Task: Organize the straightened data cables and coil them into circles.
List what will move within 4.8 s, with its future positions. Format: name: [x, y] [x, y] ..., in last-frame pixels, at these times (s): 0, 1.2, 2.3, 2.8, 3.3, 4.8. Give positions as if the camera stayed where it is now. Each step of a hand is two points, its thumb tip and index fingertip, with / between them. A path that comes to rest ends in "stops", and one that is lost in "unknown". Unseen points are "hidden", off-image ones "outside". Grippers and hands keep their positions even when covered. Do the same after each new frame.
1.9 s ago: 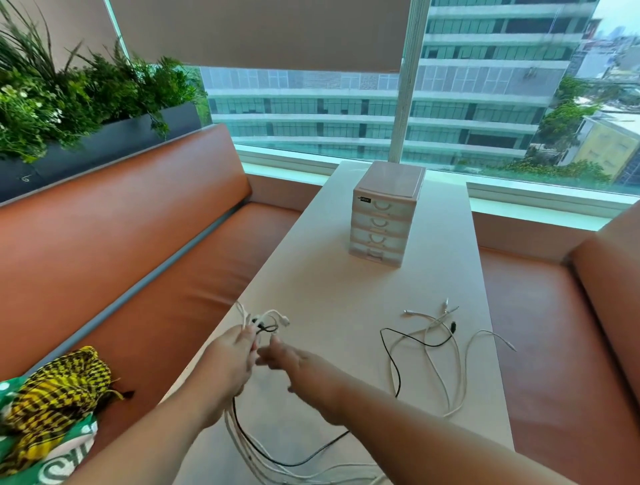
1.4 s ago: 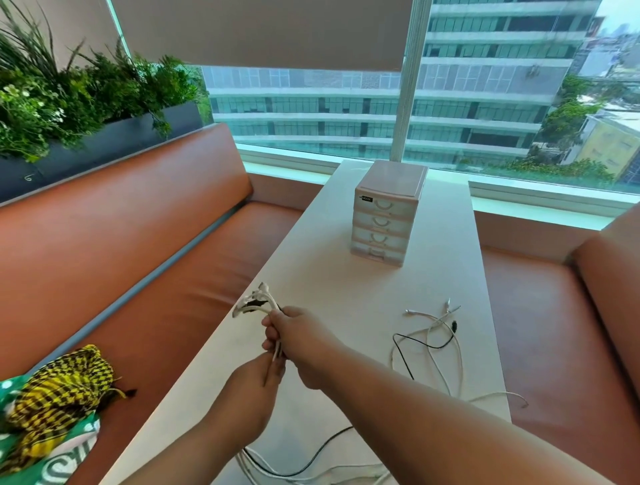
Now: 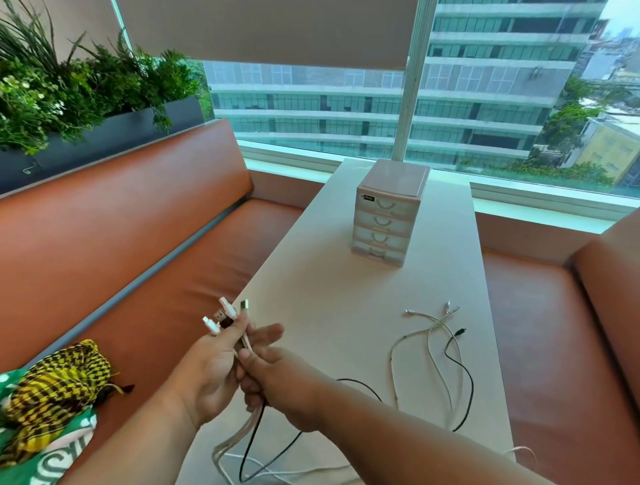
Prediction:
bundle of white and black data cables: [285, 470] [299, 382] [292, 397] [279, 374] [279, 356] [282, 402]
left hand: [246, 310]/[255, 332] [153, 309]/[161, 328] [218, 351]/[223, 358] [244, 301]/[243, 292] [246, 304]/[251, 307] [236, 357]/[232, 360]
right hand: [241, 345]/[240, 375] [302, 385]/[328, 400] [303, 384]/[333, 402] [282, 364]/[302, 392] [286, 352]/[288, 382] [309, 409]/[342, 414]

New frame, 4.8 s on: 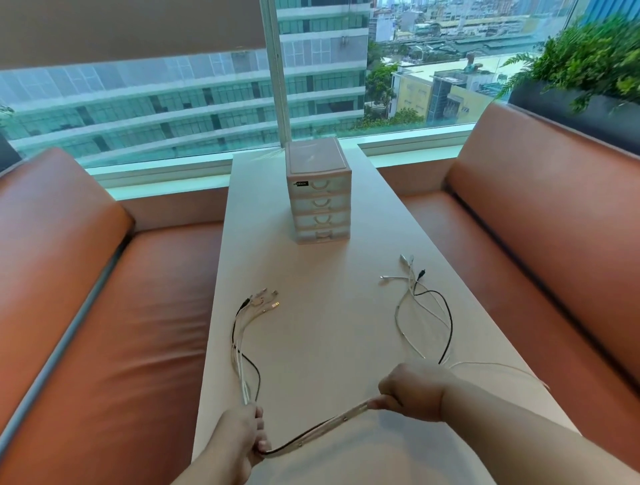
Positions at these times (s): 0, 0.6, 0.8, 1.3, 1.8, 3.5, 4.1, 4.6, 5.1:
bundle of white and black data cables: [335, 421] [309, 419] [304, 417] [302, 411] [310, 405] [291, 392] [267, 394] [274, 410] [271, 422]
left hand: [252, 409]/[256, 415] [232, 408]/[236, 414] [227, 403]/[234, 416] [239, 379]/[246, 392] [249, 362]/[255, 364] [236, 360]/[231, 360] [398, 390]/[413, 360] [405, 384]/[386, 407] [389, 394]/[371, 420]
right hand: [379, 409]/[389, 394] [392, 375]/[417, 367] [398, 365]/[424, 356] [411, 358]/[436, 361] [432, 386]/[438, 382] [421, 377]/[423, 370] [398, 375]/[406, 370] [412, 339]/[421, 345] [417, 323]/[441, 327]

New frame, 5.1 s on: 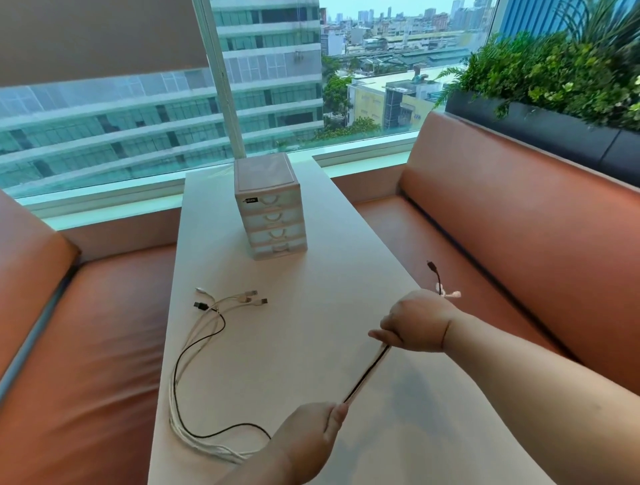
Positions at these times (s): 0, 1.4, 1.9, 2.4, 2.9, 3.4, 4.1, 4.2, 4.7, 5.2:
bundle of white and black data cables: [225, 452] [220, 459] [236, 451] [227, 452] [225, 459] [225, 461] [236, 467] [235, 466] [234, 464] [230, 455]
left hand: [345, 403]/[330, 432] [334, 395]/[323, 428] [364, 413]/[340, 442] [340, 405]/[327, 430] [334, 416]/[316, 441] [334, 418]/[321, 448] [345, 431]/[330, 446] [343, 431]/[328, 445] [341, 430]/[328, 441] [334, 416]/[335, 421]
right hand: [366, 329]/[391, 330] [370, 357]/[381, 390] [389, 350]/[387, 344] [403, 314]/[398, 312] [418, 282]/[417, 292] [430, 262]/[433, 278] [417, 306]/[415, 292] [416, 310]/[415, 290] [429, 325]/[414, 303] [351, 434]/[337, 419]

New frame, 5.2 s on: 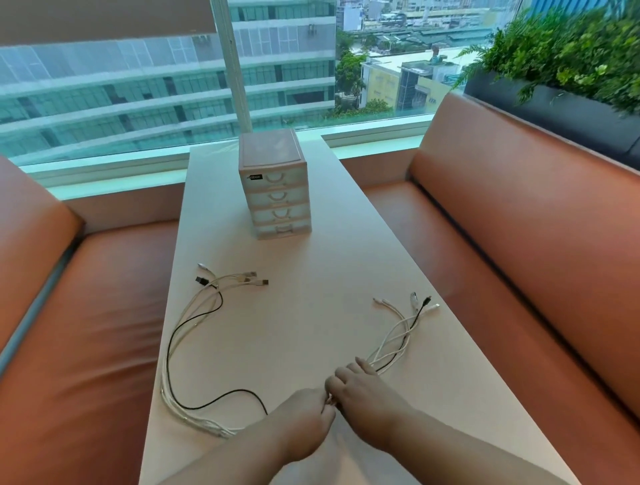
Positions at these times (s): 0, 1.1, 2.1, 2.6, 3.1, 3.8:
bundle of white and black data cables: [225, 431] [282, 408] [259, 402] [262, 307] [286, 357] [287, 318]
left hand: [330, 399]/[331, 404] [256, 395]/[240, 413] [231, 349]/[199, 379] [190, 297]/[169, 335] [182, 244]/[190, 294] [176, 281]/[179, 316]
right hand: [346, 418]/[333, 402] [360, 398]/[374, 400] [253, 424]/[273, 412] [257, 313]/[266, 338] [196, 282]/[205, 300] [263, 202]/[259, 231]

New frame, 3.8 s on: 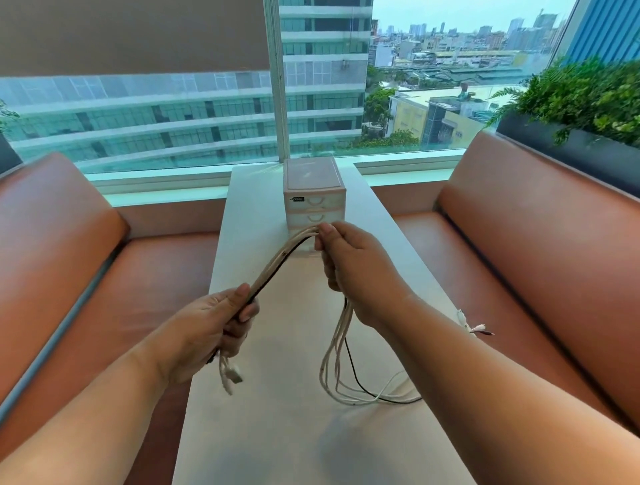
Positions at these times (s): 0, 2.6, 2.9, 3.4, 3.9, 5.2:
bundle of white and black data cables: [340, 330] hidden hidden hidden [298, 298] [320, 298]

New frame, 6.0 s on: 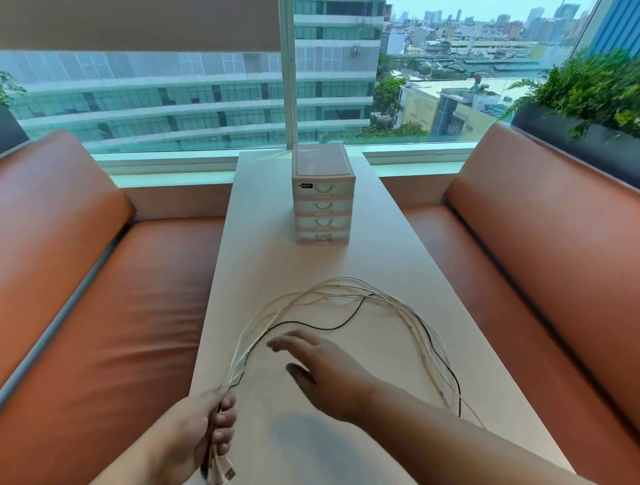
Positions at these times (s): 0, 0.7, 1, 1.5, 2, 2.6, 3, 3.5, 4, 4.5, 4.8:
bundle of white and black data cables: [335, 286] [332, 330] [346, 336] [349, 339] [345, 342] [257, 339] [267, 327] [269, 325] [266, 313] [256, 317] [254, 304]
left hand: [231, 383]/[227, 406] [243, 283]/[249, 313] [227, 279]/[263, 287] [246, 297]/[254, 263] [231, 295]/[245, 269] [269, 325]/[282, 333] [266, 330]/[292, 335] [274, 308]/[271, 349] [244, 285]/[285, 290] [264, 304]/[274, 280] [267, 308]/[278, 284]
right hand: [291, 361]/[269, 337] [260, 358]/[263, 371] [269, 349]/[277, 363] [254, 359]/[268, 367] [253, 365]/[264, 370] [269, 318]/[275, 320] [278, 292]/[285, 299] [282, 295]/[281, 311] [270, 323]/[267, 339] [275, 353]/[279, 358] [267, 334]/[275, 350]

